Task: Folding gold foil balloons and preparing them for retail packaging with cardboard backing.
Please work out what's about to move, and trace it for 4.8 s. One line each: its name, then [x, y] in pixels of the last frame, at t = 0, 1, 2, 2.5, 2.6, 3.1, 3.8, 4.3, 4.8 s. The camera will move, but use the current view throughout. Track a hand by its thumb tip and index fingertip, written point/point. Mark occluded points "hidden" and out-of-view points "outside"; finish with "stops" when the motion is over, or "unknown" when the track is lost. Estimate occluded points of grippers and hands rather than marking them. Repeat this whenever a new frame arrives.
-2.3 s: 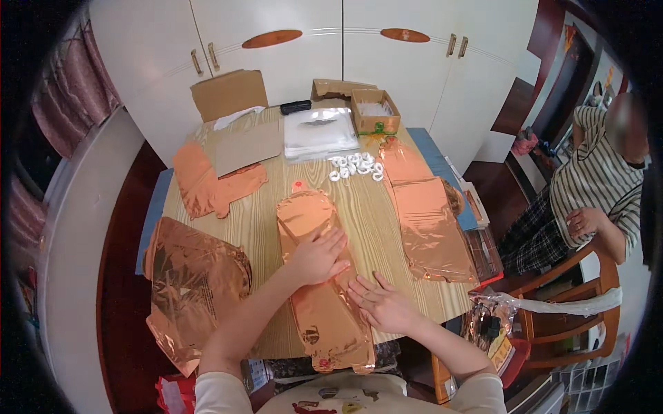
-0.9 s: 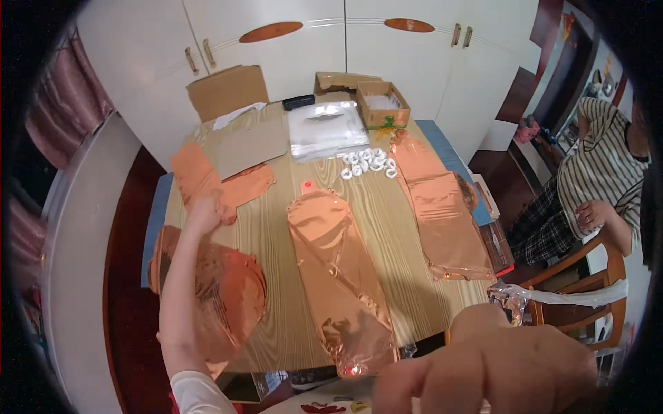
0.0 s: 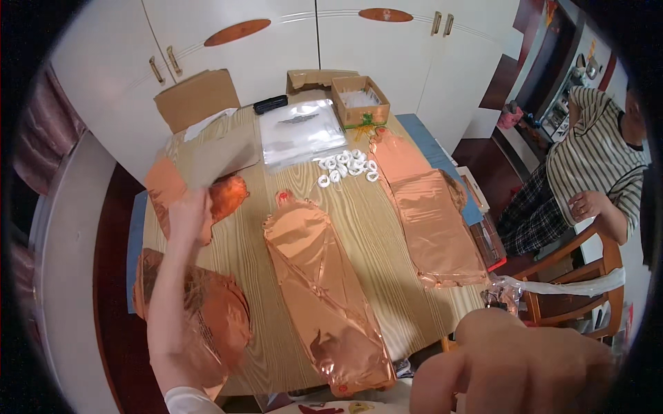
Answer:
rose-gold foil balloon bundle: [325, 294] [333, 318] [342, 343] [342, 343] [344, 344] [327, 295] [326, 288] stops
cardboard backing card printed FALL: [221, 158] [318, 279] [323, 307] [322, 308] [323, 309] [317, 287] [281, 300] [280, 298] [283, 315]
left hand: [205, 196]/[200, 197] [305, 333]/[307, 317] [316, 385]/[315, 342] [310, 368]/[319, 347] [308, 365]/[317, 349] [310, 349]/[299, 342] [308, 332]/[299, 328] [303, 325]/[291, 322] [368, 367]/[350, 332]

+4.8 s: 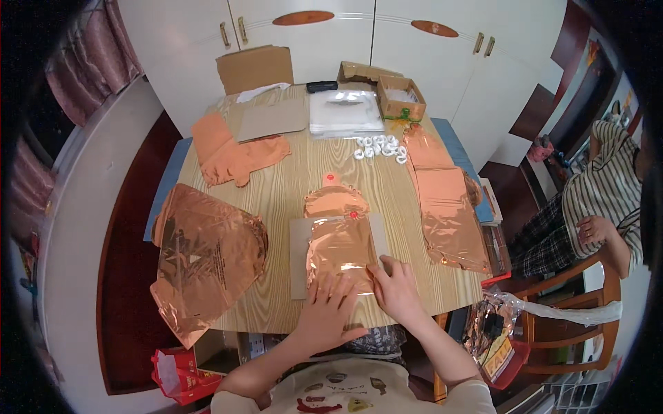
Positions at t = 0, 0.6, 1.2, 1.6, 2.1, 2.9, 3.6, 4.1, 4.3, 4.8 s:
rose-gold foil balloon bundle: [339, 246] [338, 240] [336, 242] [334, 243] [335, 250] [337, 248] [342, 244] [343, 261] stops
cardboard backing card printed FALL: [299, 255] [297, 253] [297, 253] [297, 253] [297, 253] [297, 253] [297, 253] [301, 273] [378, 246] [396, 204]
left hand: [364, 329]/[356, 288] [359, 330]/[357, 284] [362, 331]/[357, 286] [363, 333]/[358, 284] [362, 329]/[358, 282] [364, 330]/[359, 283] [363, 331]/[357, 283] [364, 351]/[362, 306] stops
right hand: [377, 282]/[372, 265] [358, 237]/[360, 215] [392, 188]/[393, 162] [346, 257]/[356, 225] [329, 226]/[329, 193] [337, 224]/[339, 194] [359, 200]/[366, 180] [364, 220]/[374, 222] [381, 190]/[392, 191] [440, 191]/[467, 191]

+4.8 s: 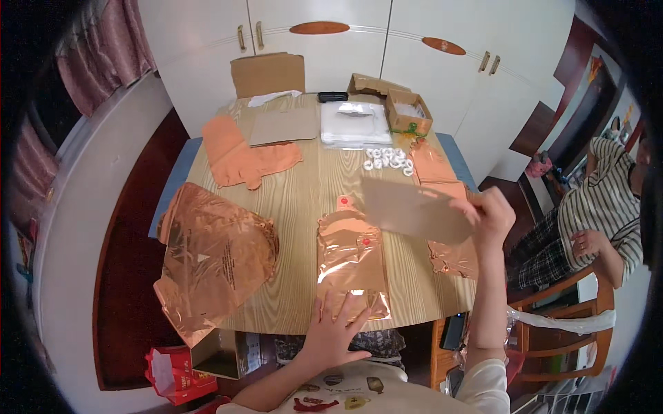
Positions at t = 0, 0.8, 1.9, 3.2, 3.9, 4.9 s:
rose-gold foil balloon bundle: [351, 265] [351, 265] [348, 244] [347, 239] [347, 247] [352, 285]
cardboard backing card printed FALL: [416, 211] [390, 244] [354, 299] [356, 292] [355, 295] [360, 307]
left hand: [368, 354]/[368, 311] [359, 335]/[344, 294] [364, 324]/[356, 291] [370, 323]/[373, 288] [374, 324]/[373, 290] [370, 332]/[368, 298]
right hand: [448, 202]/[473, 204] [427, 298]/[429, 294] [374, 251]/[374, 228] [361, 234]/[367, 206] [367, 255]/[374, 244] [382, 278]/[378, 272]

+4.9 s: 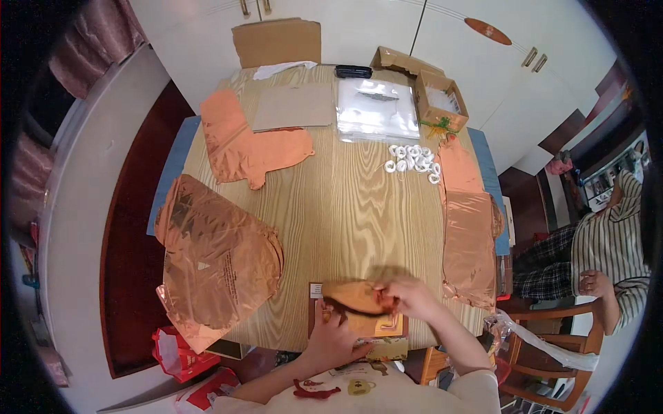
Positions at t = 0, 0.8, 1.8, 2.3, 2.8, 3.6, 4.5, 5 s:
rose-gold foil balloon bundle: [357, 300] [359, 312] [361, 310] [356, 310] [356, 320] [354, 315] [362, 306] [366, 304]
cardboard backing card printed FALL: [363, 326] [351, 346] stops
left hand: [369, 347]/[371, 315] [330, 316]/[347, 299] [365, 315]/[363, 281] [351, 321]/[338, 282] [362, 310]/[374, 280] [357, 301]/[374, 280] stops
right hand: [389, 298]/[385, 293] [382, 307]/[376, 300] [370, 307]/[370, 284] [369, 315]/[382, 284] [370, 311]/[383, 280] [364, 321]/[366, 312] [364, 334]/[360, 324] [355, 333]/[354, 320]

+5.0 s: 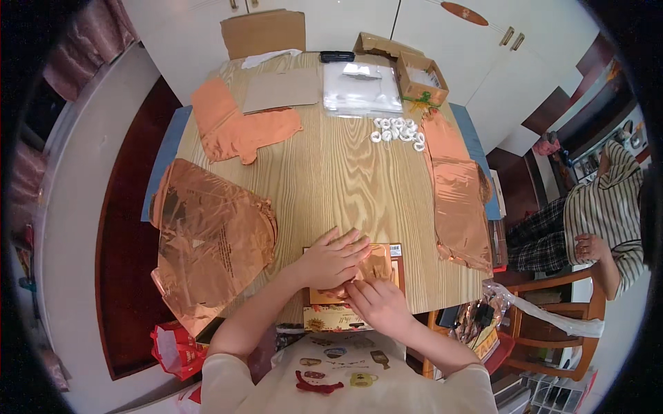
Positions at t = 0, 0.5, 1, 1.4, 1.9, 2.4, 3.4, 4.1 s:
rose-gold foil balloon bundle: [363, 270] [363, 271] [365, 267] [359, 271] [355, 267] [345, 265] [356, 265] [355, 277]
cardboard backing card printed FALL: [342, 310] [342, 310] [342, 310] [342, 310] [342, 310] [342, 310] [393, 331] [401, 216]
left hand: [353, 271]/[368, 247] [353, 271]/[368, 247] [357, 283]/[375, 264] [356, 289]/[364, 262] [347, 285]/[343, 245] [320, 277]/[311, 240] [349, 279]/[362, 257] [357, 294]/[359, 265]
right hand: [353, 301]/[351, 286] [338, 304]/[337, 293] [353, 328]/[351, 301] [368, 269]/[366, 246] [363, 287]/[373, 244] [367, 288]/[373, 243] [419, 349]/[414, 345] [403, 256]/[400, 244]

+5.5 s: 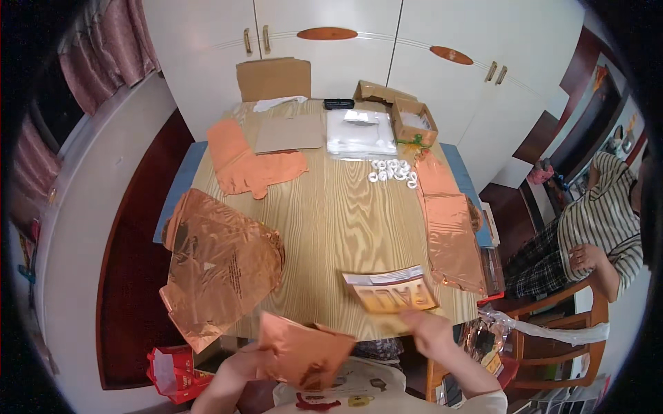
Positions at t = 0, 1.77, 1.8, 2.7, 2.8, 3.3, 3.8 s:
rose-gold foil balloon bundle: [305, 352] [347, 285] [347, 284] [343, 303] [341, 312] [326, 333] [317, 330]
cardboard backing card printed FALL: [394, 298] [357, 248] [357, 248] [355, 292] [352, 304] [336, 326] [327, 325]
left hand: [270, 353]/[282, 349] [338, 314]/[335, 260] [337, 316]/[334, 260] [307, 307]/[309, 290] [306, 319]/[307, 300] [301, 347]/[309, 350] [304, 348]/[307, 349]
right hand: [410, 330]/[406, 313] [354, 303]/[362, 258] [354, 306]/[362, 258] [367, 335]/[358, 276] [366, 345]/[355, 285] [357, 359]/[340, 304] [354, 261]/[339, 231]

